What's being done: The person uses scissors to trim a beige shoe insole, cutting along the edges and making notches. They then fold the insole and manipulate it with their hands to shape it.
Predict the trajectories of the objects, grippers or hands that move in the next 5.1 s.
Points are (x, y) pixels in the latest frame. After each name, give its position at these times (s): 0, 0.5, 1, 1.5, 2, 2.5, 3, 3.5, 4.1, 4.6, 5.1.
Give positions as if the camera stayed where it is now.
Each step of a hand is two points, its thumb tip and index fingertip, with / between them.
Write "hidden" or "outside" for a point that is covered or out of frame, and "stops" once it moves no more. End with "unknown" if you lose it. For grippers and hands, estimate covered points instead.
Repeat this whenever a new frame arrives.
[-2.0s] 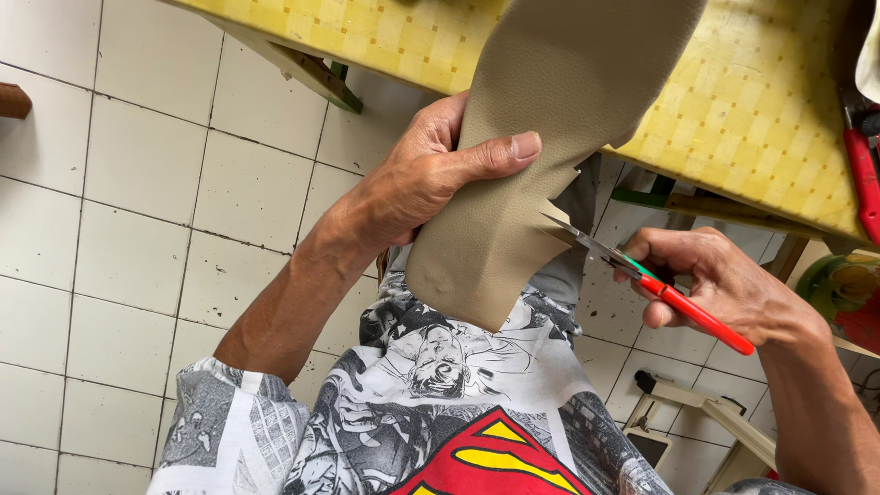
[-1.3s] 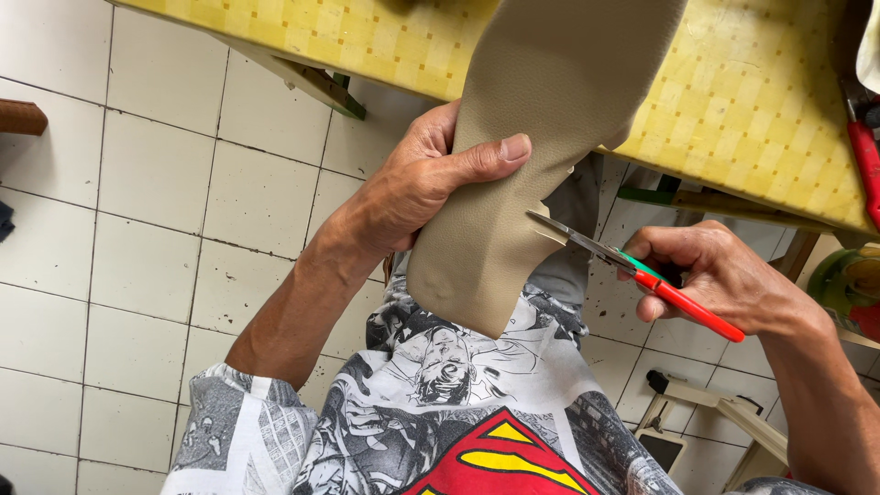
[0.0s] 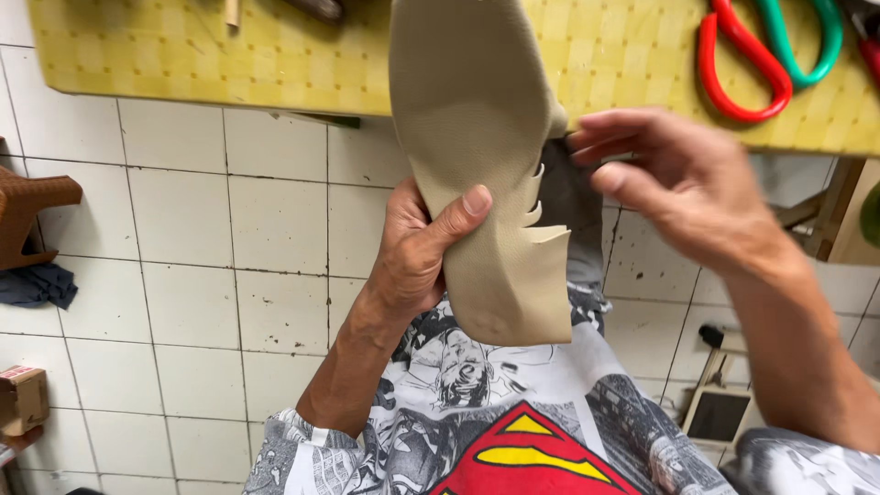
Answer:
beige leather-covered insole: (481, 158) (494, 179) (496, 189) (497, 188) (501, 194) (513, 207) (510, 192) (500, 193) (509, 204) (511, 201) (496, 185)
left hand: (483, 196)/(497, 167) (490, 210)/(480, 175) (498, 228)/(489, 193) (499, 223)/(491, 190) (500, 224)/(492, 190) (510, 237)/(508, 200) (501, 216)/(506, 190) (495, 223)/(490, 185) (501, 216)/(522, 198) (506, 227)/(516, 198) (489, 199)/(490, 172)
right hand: (599, 179)/(587, 127) (529, 217)/(538, 210) (525, 232)/(512, 217) (524, 229)/(526, 226) (526, 251)/(508, 208) (533, 266)/(518, 229) (531, 249)/(515, 211) (523, 265)/(506, 210) (523, 255)/(510, 203) (537, 222)/(530, 216) (538, 243)/(521, 235)

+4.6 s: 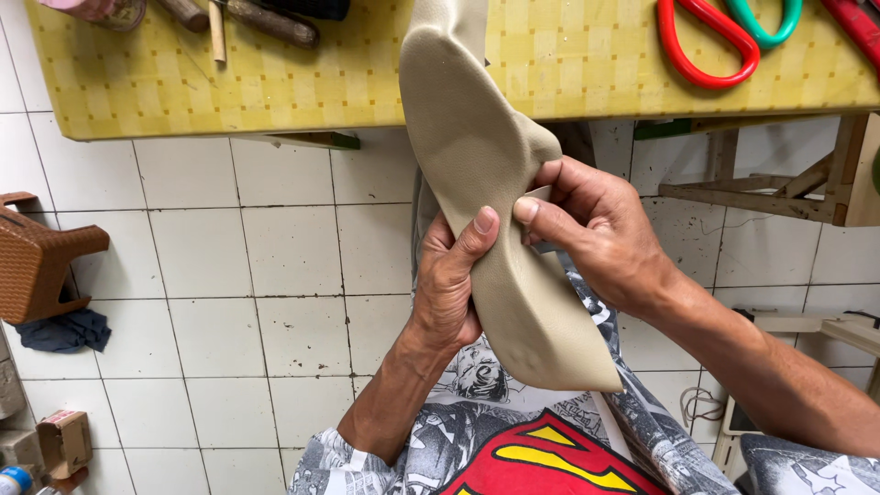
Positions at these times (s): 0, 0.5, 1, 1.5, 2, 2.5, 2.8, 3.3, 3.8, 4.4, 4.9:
beige leather-covered insole: (492, 190) (473, 175) (470, 183) (367, 224) (399, 217) (383, 258) (482, 258) (561, 234) (553, 230) (549, 230) (545, 230)
left hand: (489, 215)/(499, 187) (466, 188)/(467, 164) (461, 199)/(465, 173) (359, 226)/(362, 213) (462, 276)/(447, 244) (435, 286)/(428, 268) (512, 266)/(513, 255) (591, 246)/(591, 241) (589, 251)/(590, 244) (580, 254)/(589, 244) (578, 251)/(586, 242)
right hand: (519, 207)/(513, 202) (519, 225)/(505, 221) (495, 250)/(504, 243) (472, 259)/(486, 272) (502, 253)/(509, 263) (455, 266)/(472, 281) (540, 236)/(547, 265) (672, 233)/(609, 251) (649, 263)/(634, 277) (633, 264)/(619, 287) (614, 258)/(592, 268)

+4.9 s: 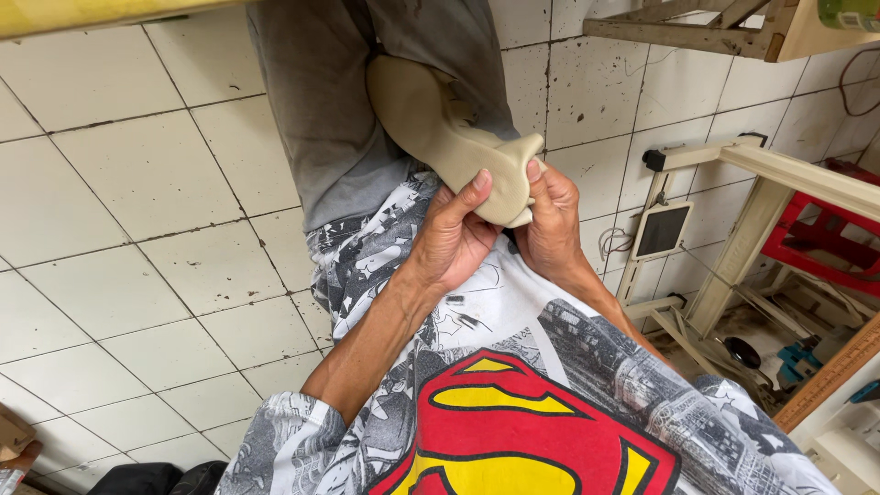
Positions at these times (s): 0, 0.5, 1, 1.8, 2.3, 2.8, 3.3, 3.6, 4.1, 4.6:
beige leather-covered insole: (447, 142) (443, 146) (439, 149) (417, 151) (418, 148) (413, 148) (403, 147) (398, 143) (392, 148) (389, 150)
left hand: (489, 171)/(498, 153) (487, 182)/(496, 159) (486, 195)/(495, 170) (417, 184)/(452, 190) (400, 163)/(442, 181) (395, 177)/(430, 184) (376, 172)/(417, 176) (369, 167)/(422, 170) (365, 180)/(414, 184) (361, 172)/(412, 175)
right hand: (534, 165)/(509, 179) (563, 160)/(539, 160) (532, 168)/(535, 198) (456, 214)/(465, 201) (471, 184)/(468, 199) (435, 200)/(444, 208) (430, 181)/(424, 183) (407, 171)/(400, 158) (399, 187)/(404, 187) (397, 198)/(410, 197)

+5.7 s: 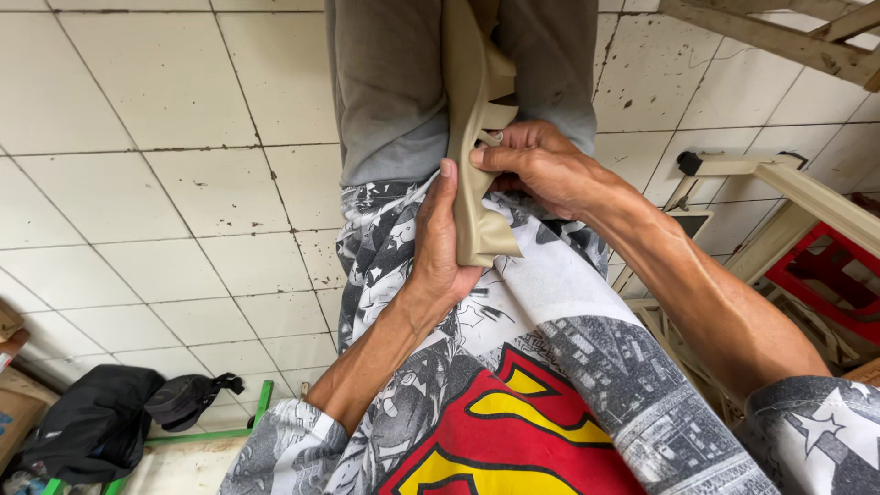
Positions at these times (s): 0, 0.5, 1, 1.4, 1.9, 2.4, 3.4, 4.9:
beige leather-covered insole: (470, 127) (461, 120) (469, 112) (538, 140) (550, 162) (512, 156) (530, 143) (529, 137)
left hand: (449, 153)/(472, 161) (439, 154)/(472, 166) (436, 156)/(463, 129) (514, 189)/(544, 155) (522, 188)/(552, 157) (487, 197)/(517, 170) (506, 194)/(516, 156) (508, 185)/(523, 178)
right hand: (476, 162)/(475, 168) (453, 151)/(461, 162) (460, 147)/(469, 157) (512, 190)/(528, 190) (527, 204)/(529, 198) (559, 173)/(557, 137) (518, 173)/(527, 172) (519, 167)/(537, 156)

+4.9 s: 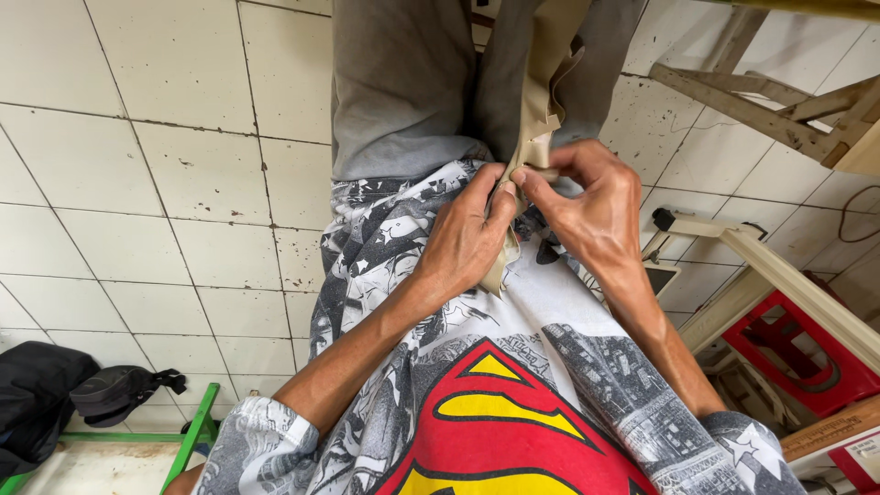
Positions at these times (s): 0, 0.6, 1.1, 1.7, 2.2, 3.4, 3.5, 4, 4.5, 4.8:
left hand: (507, 185)/(520, 184) (513, 194)/(529, 172) (515, 196)/(532, 166) (530, 186)/(530, 163) (517, 172)/(524, 169) (511, 175)/(502, 187) (504, 183)/(503, 196) (500, 205)/(524, 170) (511, 209)/(528, 172) (513, 212)/(528, 173)
right hand: (518, 172)/(537, 165) (547, 167)/(561, 168) (550, 159)/(561, 170) (559, 158)/(567, 170) (537, 157)/(551, 167) (523, 151)/(548, 166) (524, 148)/(551, 165) (551, 162)/(554, 173) (530, 200)/(535, 202) (533, 193)/(536, 202)

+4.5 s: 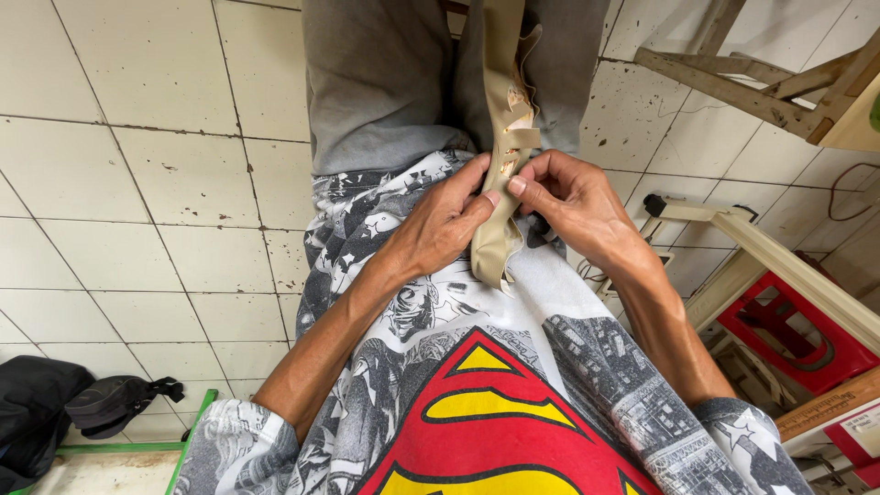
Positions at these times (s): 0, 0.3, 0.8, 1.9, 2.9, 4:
beige leather-covered insole: (510, 142) (511, 144) (525, 137) (529, 138) (534, 138) (548, 120)
left hand: (491, 195)/(508, 157) (494, 198)/(508, 158) (498, 193)/(516, 148) (540, 156)/(541, 120) (540, 147)/(545, 107) (544, 155)/(537, 101)
right hand: (511, 185)/(517, 187) (514, 178)/(518, 187) (543, 178)/(539, 172) (539, 116)/(552, 126) (544, 145)/(559, 124) (563, 91)/(566, 102)

